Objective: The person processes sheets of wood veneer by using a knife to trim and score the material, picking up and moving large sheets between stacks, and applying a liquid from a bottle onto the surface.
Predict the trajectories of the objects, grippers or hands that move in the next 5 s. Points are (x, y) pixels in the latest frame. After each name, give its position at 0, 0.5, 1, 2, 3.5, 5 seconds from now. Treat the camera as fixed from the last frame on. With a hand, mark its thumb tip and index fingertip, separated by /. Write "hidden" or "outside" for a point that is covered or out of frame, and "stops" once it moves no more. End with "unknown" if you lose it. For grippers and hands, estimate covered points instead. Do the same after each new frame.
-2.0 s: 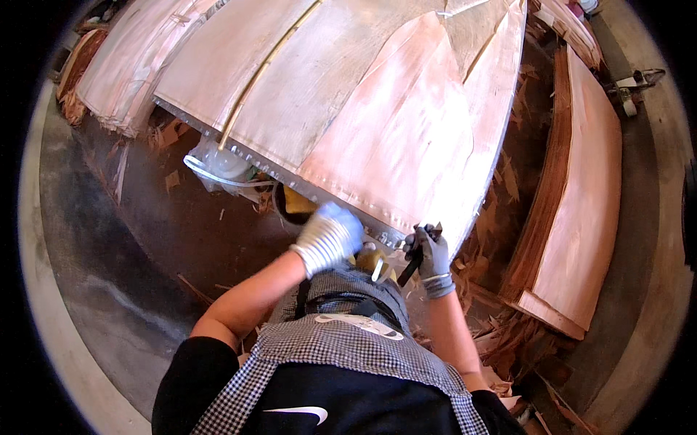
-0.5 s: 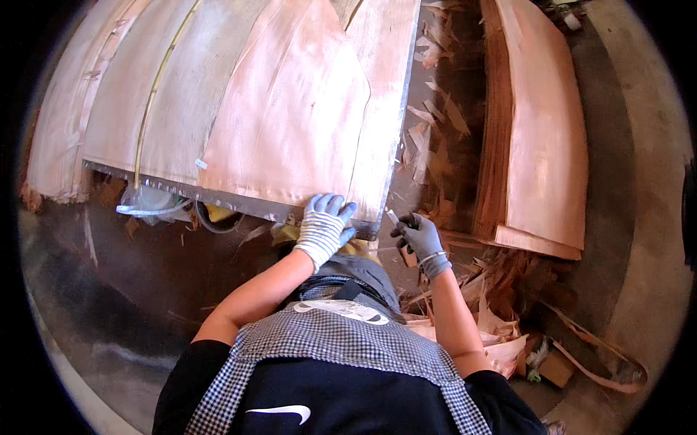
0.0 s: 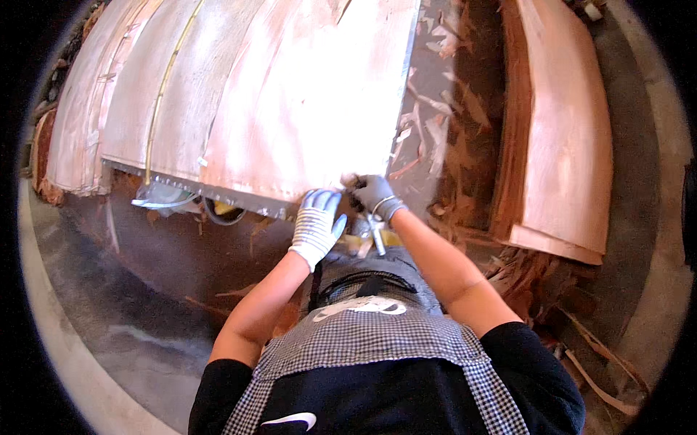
black-handled knife: (357, 196) (397, 152) (370, 95) (264, 46) (344, 9) (416, 92)
left hand: (341, 220)/(339, 195) (339, 192)/(338, 176) (369, 109)/(359, 91) (260, 55)/(250, 52) (344, 18)/(333, 10) (295, 226)/(312, 225)
right hand: (350, 191)/(354, 189) (394, 144)/(396, 142) (368, 93)/(369, 94) (255, 40)/(267, 38) (342, 8)/(344, 9) (414, 101)/(419, 100)

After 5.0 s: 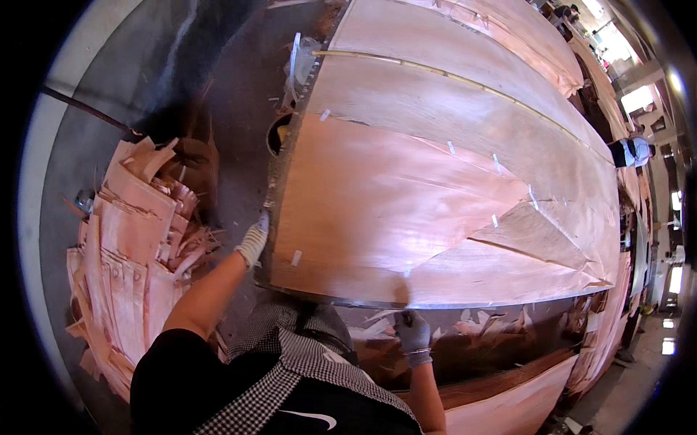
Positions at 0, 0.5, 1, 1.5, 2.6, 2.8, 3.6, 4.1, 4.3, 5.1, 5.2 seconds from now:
long bamboo stick: (479, 85) (479, 85) (479, 85) (491, 77) outside outside (309, 55) (313, 131) (292, 216) (236, 429) outside
black-handled knife: (406, 316) (308, 287) hidden hidden hidden hidden hidden (251, 80) (221, 162) hidden hidden
large taped veneer sheet: (463, 152) (463, 152) (463, 152) (463, 152) (463, 152) (481, 61) (454, 19) (464, 73) (471, 137) (420, 428) outside
left hand: (265, 211)/(269, 226) (286, 241)/(291, 239) (231, 122)/(236, 121) (326, 71)/(324, 71) (372, 4)/(377, 3) (369, 10)/(369, 13) outside (369, 45)/(368, 49) (368, 84)/(366, 87) (302, 375)/(304, 371) (302, 394)/(304, 388)
right hand: (397, 316)/(399, 320) (312, 272)/(312, 274) (335, 170)/(339, 183) (330, 178)/(334, 188) (253, 58)/(256, 63) (253, 55)/(256, 60) (264, 52)/(259, 55) (285, 84)/(283, 84) (257, 178)/(258, 171) outside outside

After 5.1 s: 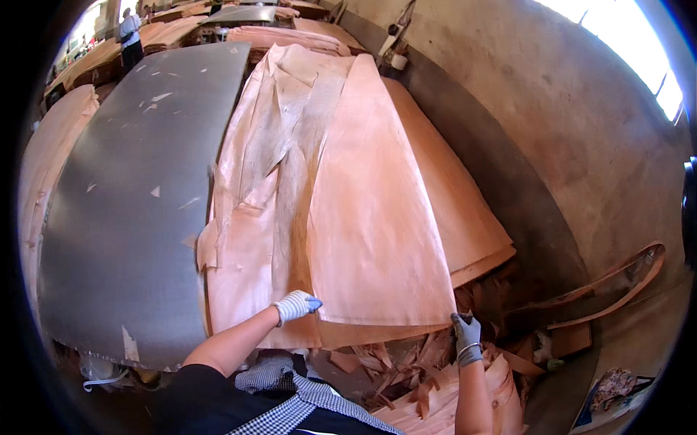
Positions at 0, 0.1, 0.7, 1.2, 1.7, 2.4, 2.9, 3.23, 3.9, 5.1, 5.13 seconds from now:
long bamboo stick: (419, 339) (444, 329) (528, 285) (522, 272) (517, 263) hidden hidden hidden (498, 276) (474, 278) (472, 276)
large taped veneer sheet: (327, 190) (352, 191) (440, 186) (450, 175) (454, 178) (445, 188) (439, 189) (440, 191) (428, 219) (452, 204) (452, 203)
left hand: (319, 306)/(319, 306) (344, 299)/(341, 300) (371, 277)/(366, 280) (392, 299)/(391, 300) (401, 273)/(394, 274) (385, 297)/(383, 296) (392, 290)/(389, 289) (389, 290)/(387, 288) (396, 286)/(392, 293) (443, 277)/(437, 273) (443, 278)/(437, 274)
right hand: (453, 315)/(454, 317) (470, 304)/(471, 307) (513, 243)/(513, 245) (532, 242)/(534, 243) (506, 235)/(507, 236) (495, 251)/(496, 251) (492, 246)/(492, 247) (492, 250)/(492, 251) (487, 256)/(486, 254) (482, 295)/(480, 295) (480, 292)/(478, 293)

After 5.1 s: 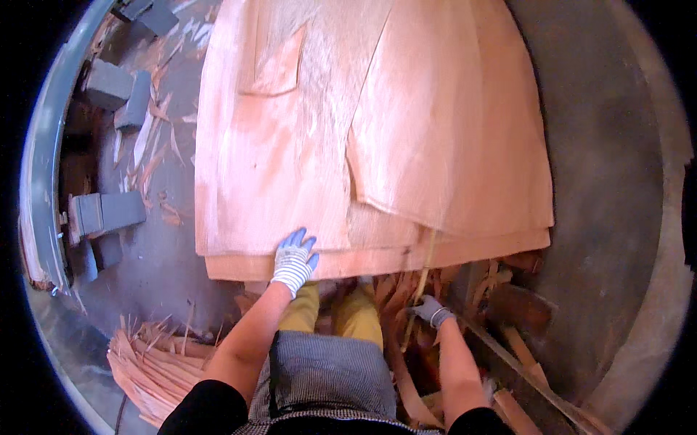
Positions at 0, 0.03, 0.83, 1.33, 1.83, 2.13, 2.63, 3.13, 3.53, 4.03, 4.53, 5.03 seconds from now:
long bamboo stick: (426, 266) (424, 260) (515, 104) (432, 69) (432, 76) (433, 80) (446, 68) (475, 113) (526, 174) (521, 221) (312, 182) (293, 171)
black-handled knife: (411, 321) (411, 320) hidden hidden (412, 258) (416, 262) hidden hidden hidden hidden hidden hidden
large taped veneer sheet: (359, 98) (363, 95) (408, 44) (373, 17) stops
torn veneer scrap: (278, 67) (278, 67) (278, 67) (278, 67) (287, 75) (244, 133) (194, 287) (246, 292) (222, 261) stops
left hand: (312, 255)/(309, 240) (314, 255)/(311, 241) (316, 238)/(308, 234) (311, 139)/(304, 133) (323, 89)/(317, 84) (211, 124)/(211, 120) (179, 324)/(173, 325) (218, 287)/(193, 264) (345, 293)/(331, 270) (391, 285)/(376, 255) (403, 248)/(401, 241) (313, 310)/(314, 302)
right hand: (410, 309)/(415, 302) (408, 303)/(413, 296) (510, 278)/(516, 278) (433, 233)/(434, 233) (416, 233)/(423, 230) (417, 231)/(422, 229) (436, 240)/(438, 245) (482, 362)/(484, 358) (501, 404)/(507, 399) (500, 395)/(511, 385) (483, 393)/(489, 382) (448, 366)/(454, 357)

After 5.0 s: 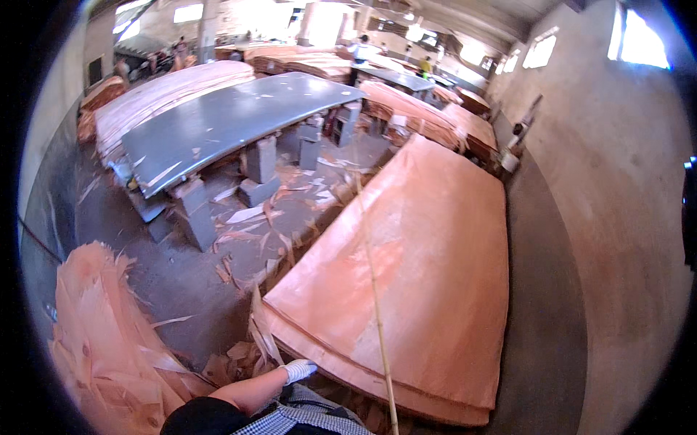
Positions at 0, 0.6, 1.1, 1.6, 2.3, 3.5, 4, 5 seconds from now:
long bamboo stick: (374, 288) (293, 177) (229, 125) (183, 113) (139, 104) (107, 106) (113, 104) (101, 126)
black-handled knife: hidden (291, 335) (204, 232) (171, 172) (125, 144) (103, 140) (105, 130) hidden
large veneer sheet with holes: (163, 92) (163, 92) (163, 92) (163, 92) (163, 92) (163, 92) (163, 92) (117, 102)
left hand: (315, 369)/(315, 369) (183, 318)/(184, 319) (157, 266)/(160, 266) (123, 232)/(126, 235) (98, 170)/(101, 173) (86, 129)/(87, 129) (101, 121)/(102, 121) (103, 113)/(104, 115)
right hand: (388, 434)/(394, 434) (289, 299)/(291, 306) (223, 199)/(225, 203) (175, 153)/(175, 156) (129, 131)/(129, 133) (103, 135)/(104, 136) (105, 128)/(105, 129) (97, 128)/(98, 127)

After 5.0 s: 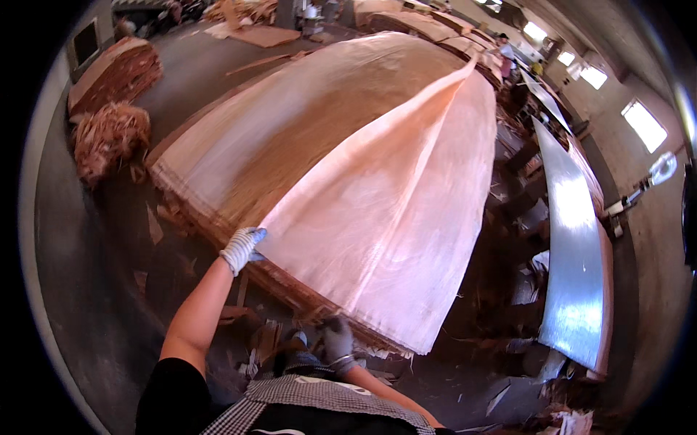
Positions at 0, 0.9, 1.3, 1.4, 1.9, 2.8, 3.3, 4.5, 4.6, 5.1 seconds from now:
long bamboo stick: (348, 316) hidden hidden hidden hidden hidden hidden (597, 360) (591, 368) (600, 333)
black-handled knife: hidden (451, 388) (489, 429) (499, 428) (560, 407) (593, 382) (594, 371) (588, 372) hidden hidden
large veneer sheet with holes: (381, 196) (409, 186) (495, 260) (506, 266) (571, 283) (604, 310) stops
left hand: (267, 229)/(269, 231) (265, 240)/(276, 236) (386, 326)/(387, 318) (415, 331)/(415, 325) (507, 335)/(503, 335) (569, 349)/(565, 349) (567, 347)/(563, 350) (571, 352)/(572, 340) stops
right hand: (326, 328)/(324, 322) (477, 358)/(474, 364) (510, 405)/(507, 408) (521, 405)/(518, 407) (574, 388)/(572, 391) (599, 373)/(598, 375) (600, 361)/(598, 362) (592, 369)/(592, 368) (589, 377)/(589, 376) (580, 389)/(578, 390)

